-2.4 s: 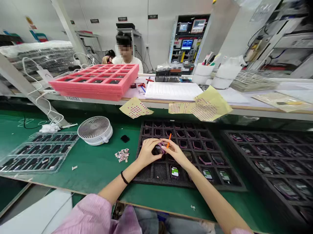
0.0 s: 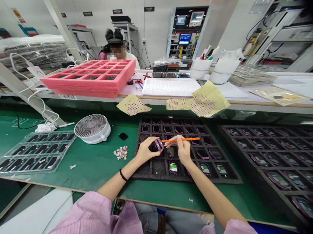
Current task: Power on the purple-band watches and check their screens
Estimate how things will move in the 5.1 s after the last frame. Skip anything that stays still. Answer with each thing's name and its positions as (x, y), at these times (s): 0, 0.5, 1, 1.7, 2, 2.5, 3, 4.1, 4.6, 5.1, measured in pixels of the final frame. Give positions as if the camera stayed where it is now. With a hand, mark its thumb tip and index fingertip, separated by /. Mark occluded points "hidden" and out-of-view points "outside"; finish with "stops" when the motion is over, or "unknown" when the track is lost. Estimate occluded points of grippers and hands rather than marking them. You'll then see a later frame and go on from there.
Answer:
orange pry stick: (181, 140) (182, 140) (179, 141) (180, 143) (184, 140) (189, 143) (198, 164) (190, 137) (190, 139) (190, 139)
purple smartwatch: (155, 146) (156, 147) (156, 148) (156, 148) (153, 163) hidden hidden hidden (145, 168) (145, 168)
purple smartwatch: (160, 144) (162, 145) (161, 146) (162, 147) (159, 164) (161, 166) stops
purple smartwatch: (173, 167) (173, 167) (173, 167) (173, 167) (173, 167) (173, 167) (174, 166) (170, 141) stops
purple smartwatch: hidden hidden hidden hidden hidden (193, 173) (191, 169) (182, 139) stops
left hand: (161, 150)/(161, 139) (162, 151)/(162, 140) (162, 152)/(162, 140) (161, 153)/(162, 141) (157, 170)/(161, 158) (146, 178)/(151, 164) (173, 172)/(173, 161) (171, 137)/(172, 135) (174, 141)/(172, 137) (172, 140)/(171, 136)
right hand: (178, 136)/(169, 142) (178, 136)/(170, 143) (176, 138)/(168, 144) (177, 139)/(168, 147) (182, 137)/(173, 141) (184, 139)/(176, 141) (195, 162)/(192, 164) (182, 137)/(180, 135) (182, 140)/(180, 135) (182, 140)/(180, 136)

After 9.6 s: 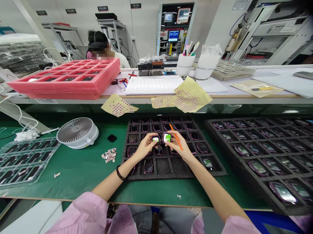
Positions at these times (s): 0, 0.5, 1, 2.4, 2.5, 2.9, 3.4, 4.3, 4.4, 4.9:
orange pry stick: (177, 137) (178, 137) (176, 137) (179, 136) (179, 136) (179, 137) (178, 137) (170, 143) (174, 146) (172, 147)
purple smartwatch: (156, 140) (155, 142) (155, 141) (156, 140) (156, 140) (156, 140) (156, 140) (157, 147) stops
purple smartwatch: (167, 137) (169, 139) (168, 138) (172, 140) (172, 140) (171, 140) (170, 140) (164, 147) stops
left hand: (158, 141)/(157, 136) (155, 138)/(158, 137) (157, 139)/(158, 136) (161, 144)/(159, 136) (159, 142)/(159, 134) (160, 144)/(159, 134) (162, 147)/(159, 134) (165, 153)/(164, 141) stops
right hand: (165, 142)/(168, 134) (169, 136)/(169, 135) (164, 143)/(168, 134) (169, 136)/(171, 136) (170, 136)/(172, 136) (168, 137)/(171, 136) (168, 137)/(171, 136) (163, 147)/(159, 138) (163, 150)/(159, 142) (161, 150)/(157, 140)

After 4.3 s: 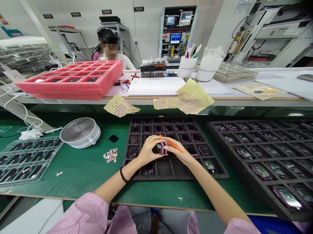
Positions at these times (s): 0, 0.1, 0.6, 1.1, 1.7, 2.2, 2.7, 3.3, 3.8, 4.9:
orange pry stick: (172, 144) (176, 147) (173, 148) (176, 142) (181, 145) (183, 148) (182, 148) (177, 144) (172, 146) (218, 162)
purple smartwatch: (159, 148) (159, 149) (159, 149) (154, 142) (155, 143) (157, 145) (157, 146) (158, 145) (159, 148) (166, 166)
purple smartwatch: (165, 148) (166, 148) (165, 149) (159, 141) (160, 143) (162, 144) (162, 144) (163, 145) (164, 147) hidden
left hand: (167, 154)/(166, 142) (168, 156)/(167, 142) (168, 155)/(167, 142) (163, 147)/(159, 135) (163, 149)/(160, 137) (164, 150)/(163, 138) (163, 150)/(162, 139) (167, 152)/(165, 138) (164, 152)/(165, 143) (198, 171)/(192, 159)
right hand: (164, 148)/(161, 139) (165, 151)/(161, 143) (163, 151)/(159, 140) (178, 135)/(167, 138) (181, 135)/(175, 146) (181, 138)/(174, 148) (179, 139)/(172, 149) (163, 146)/(173, 146) (163, 144)/(170, 149) (217, 157)/(210, 160)

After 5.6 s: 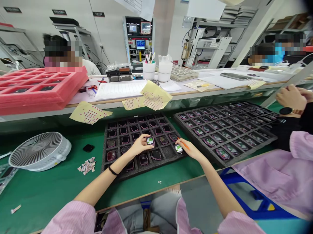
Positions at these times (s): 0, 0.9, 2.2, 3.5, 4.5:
orange pry stick: (184, 144) (153, 129) (149, 133) stops
purple smartwatch: (150, 140) (132, 137) (134, 139) (133, 137) (132, 136)
purple smartwatch: (179, 149) (142, 133) (141, 136) stops
left hand: (155, 148)/(150, 138) (131, 134)/(134, 133) (133, 136)/(136, 134) (137, 139)/(134, 133) (135, 139)/(132, 131)
right hand: (178, 141)/(176, 145) (142, 129)/(142, 130) (142, 135)/(141, 132) (142, 135)/(141, 131) (141, 138)/(141, 131)

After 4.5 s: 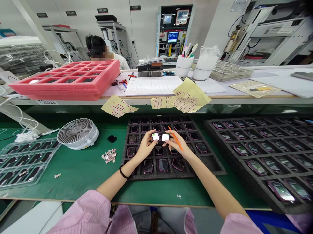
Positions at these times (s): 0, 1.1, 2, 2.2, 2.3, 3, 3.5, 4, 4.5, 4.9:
orange pry stick: (176, 138) (177, 139) (177, 138) (177, 138) (177, 138) (178, 138) (178, 138) (185, 140) (224, 162) (225, 166)
purple smartwatch: (155, 136) (156, 141) (157, 138) (156, 137) (156, 137) (155, 139) (156, 136) (157, 137) (197, 160) (197, 160)
purple smartwatch: (165, 136) (166, 139) (167, 139) (167, 138) (167, 138) (167, 137) (168, 137) (176, 139) (214, 158) (213, 164)
left hand: (158, 140)/(156, 131) (160, 140)/(159, 137) (159, 140)/(158, 132) (160, 142)/(157, 131) (160, 142)/(157, 132) (160, 141)/(157, 134) (160, 142)/(156, 129) (161, 143)/(157, 130) (199, 167)/(199, 158) (203, 164)/(214, 161)
right hand: (166, 141)/(166, 133) (167, 138)/(166, 134) (166, 140)/(167, 134) (165, 143)/(166, 134) (165, 142)/(167, 134) (166, 140)/(167, 133) (166, 142)/(168, 133) (174, 142)/(175, 135) (209, 160)/(210, 154) (218, 158)/(208, 155)

